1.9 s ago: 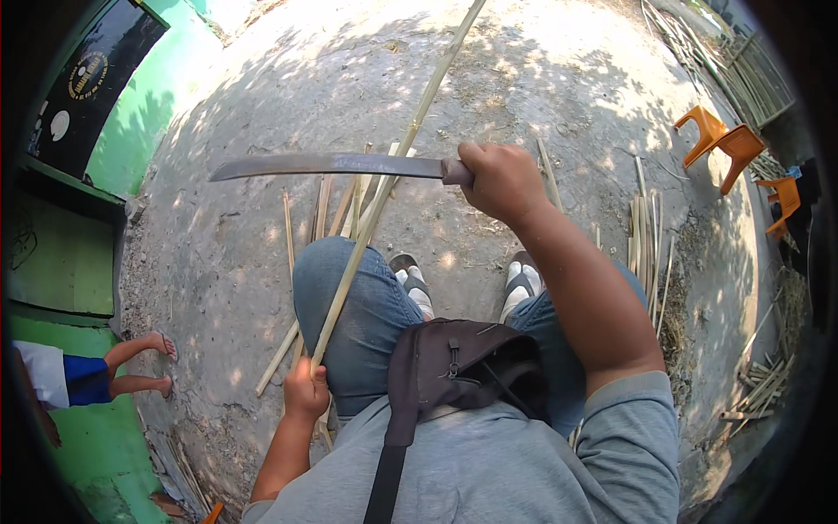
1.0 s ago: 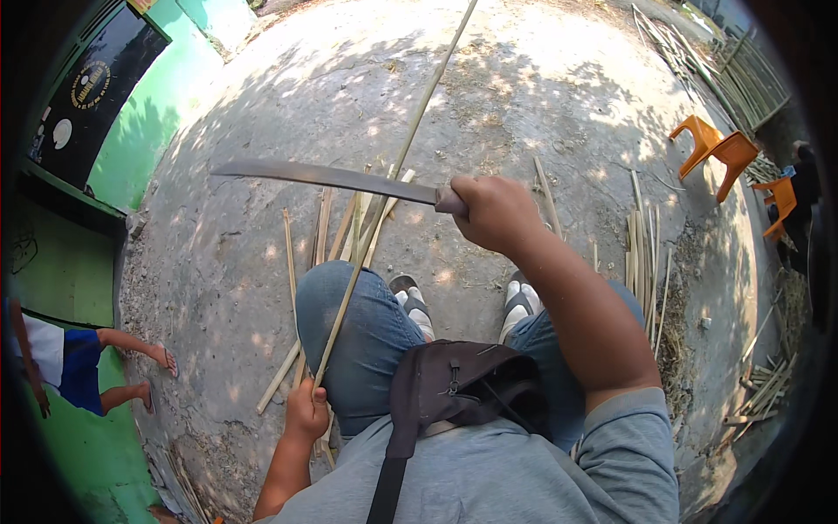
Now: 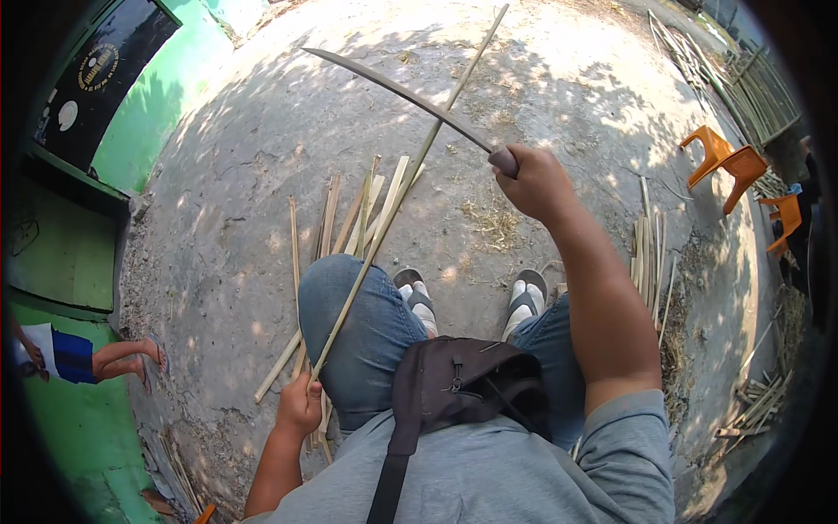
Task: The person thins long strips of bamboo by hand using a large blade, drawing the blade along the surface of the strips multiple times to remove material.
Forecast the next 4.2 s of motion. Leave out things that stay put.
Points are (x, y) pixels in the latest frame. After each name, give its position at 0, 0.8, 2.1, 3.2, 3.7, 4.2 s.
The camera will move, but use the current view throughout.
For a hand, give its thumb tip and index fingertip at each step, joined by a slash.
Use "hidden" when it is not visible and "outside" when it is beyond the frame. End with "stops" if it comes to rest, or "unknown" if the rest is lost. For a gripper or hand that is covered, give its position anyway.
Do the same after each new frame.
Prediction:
machete: (412, 97) (341, 258) (364, 182) (338, 224) (357, 173) (371, 152)
pale flat bamboo strip: (406, 183) (396, 199) (407, 203) (407, 197) (417, 199) (419, 192)
right hand: (498, 171)/(501, 166) (457, 236)/(466, 229) (470, 202)/(476, 199) (457, 223)/(465, 219) (472, 202)/(481, 197) (484, 194)/(492, 188)

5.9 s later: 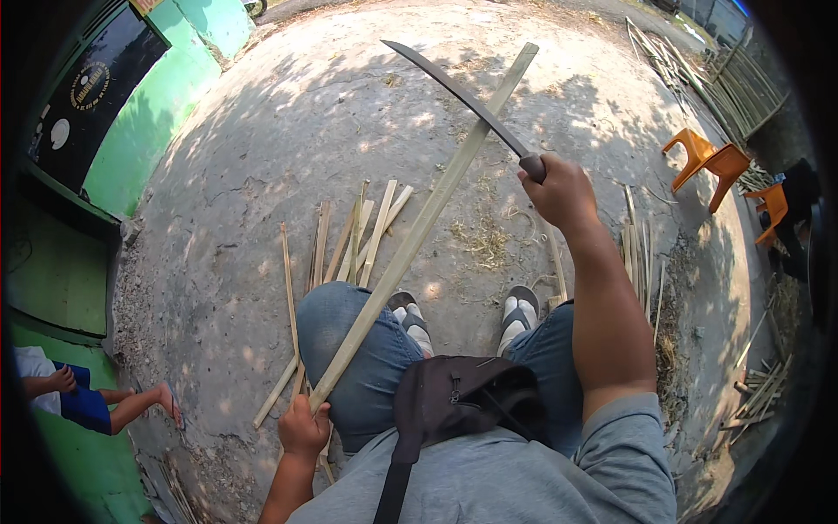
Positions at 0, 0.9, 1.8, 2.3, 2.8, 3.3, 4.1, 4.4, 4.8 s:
machete: (469, 100) (366, 174) (379, 192) (369, 253) (361, 258) (353, 250) (358, 229) (352, 231) (386, 161)
pale flat bamboo strip: (427, 220) (421, 202) (416, 215) (421, 218) (415, 226) (399, 219) (397, 244) (392, 241) (397, 229)
right hand: (523, 173)/(531, 170) (480, 226)/(489, 220) (496, 219)/(501, 215) (487, 256)/(485, 248) (478, 254)/(476, 247) (469, 263)/(465, 257) (464, 253)/(462, 248) (461, 246)/(461, 241) (481, 222)/(482, 217)

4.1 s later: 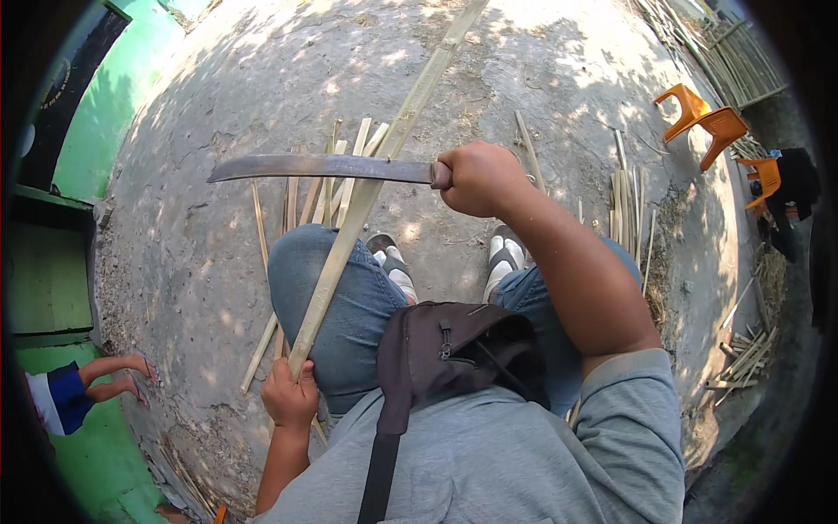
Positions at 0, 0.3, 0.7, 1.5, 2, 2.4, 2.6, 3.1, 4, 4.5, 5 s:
machete: (330, 165) (323, 168) (360, 89) (359, 102) (340, 187) (378, 71) (339, 190) (337, 156) (374, 151) (374, 134) (393, 111)
pale flat bamboo strip: (375, 181) (369, 177) (371, 164) (386, 158) (383, 158) (383, 153) (380, 159) (382, 154) (394, 172) stops
right hand: (449, 186)/(447, 182) (445, 179)/(446, 174) (468, 153)/(469, 148) (485, 139)/(484, 137) (477, 176)/(473, 169) (495, 144)/(487, 136) (479, 184)/(469, 176) (476, 170)/(466, 163) (493, 181)/(489, 170) (494, 176)/(489, 169) (509, 158)/(491, 154)

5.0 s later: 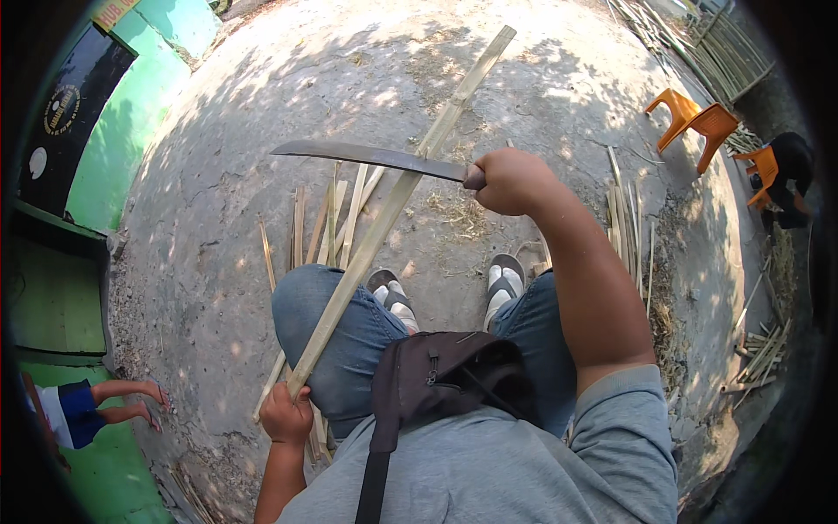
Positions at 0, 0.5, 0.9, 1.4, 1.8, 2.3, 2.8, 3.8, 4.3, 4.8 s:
machete: (377, 156) (367, 168) (349, 204) (369, 159) (458, 69) (504, 27) (598, 36) hidden hidden hidden
pale flat bamboo strip: (395, 204) (395, 203) (392, 201) (395, 194) (405, 198) (273, 164) (291, 264) stops
left hand: (309, 385)/(290, 387) (310, 386)/(290, 388) (309, 386)/(290, 389) (310, 385)/(290, 386) (310, 383)/(291, 384) (258, 375)/(251, 382) (275, 427)/(256, 424) (304, 413)/(291, 414) (301, 424)/(287, 425) (306, 414)/(294, 414)
right hand: (488, 192)/(472, 190) (479, 200)/(471, 197) (471, 210)/(463, 205) (481, 193)/(482, 185) (513, 150)/(517, 144) (514, 117)/(528, 127) (579, 97)/(585, 111) (613, 376)/(617, 378) (619, 380)/(624, 381) (612, 382)/(618, 387)

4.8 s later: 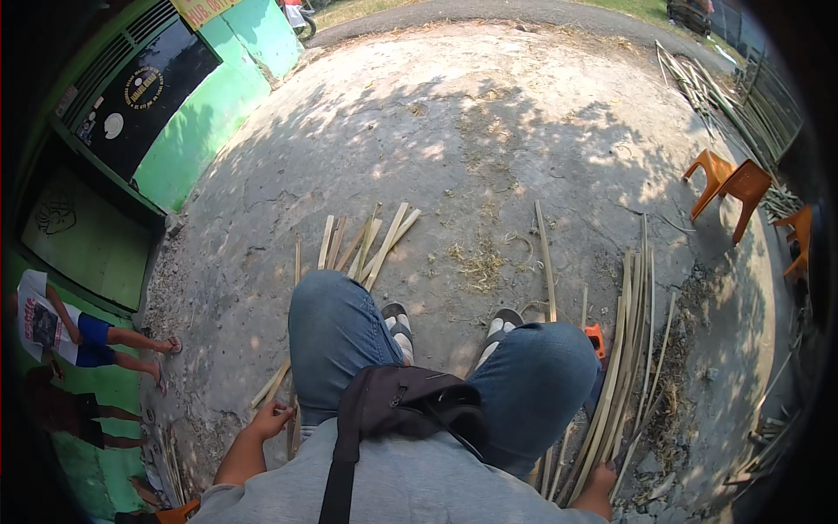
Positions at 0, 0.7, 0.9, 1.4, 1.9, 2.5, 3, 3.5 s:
machete: hidden hidden hidden hidden (672, 378) (609, 222) (592, 189) (422, 120)
brownish bamboo strip: hidden hidden hidden hidden (625, 342) (486, 252) (416, 269) (433, 220)
left hand: (294, 409)/(285, 408) (306, 413)/(299, 414) (304, 415)/(297, 416) (310, 400)/(308, 401) (301, 324)/(299, 321) (312, 245)/(297, 205) (279, 261)/(269, 256) (303, 342)/(290, 344)
right hand: (605, 458)/(611, 464) (601, 459)/(604, 463) (596, 456)/(600, 460) (611, 461)/(619, 461) (656, 452)/(663, 449) (665, 333)/(680, 323) (676, 295)/(681, 266) (513, 242)/(535, 230)

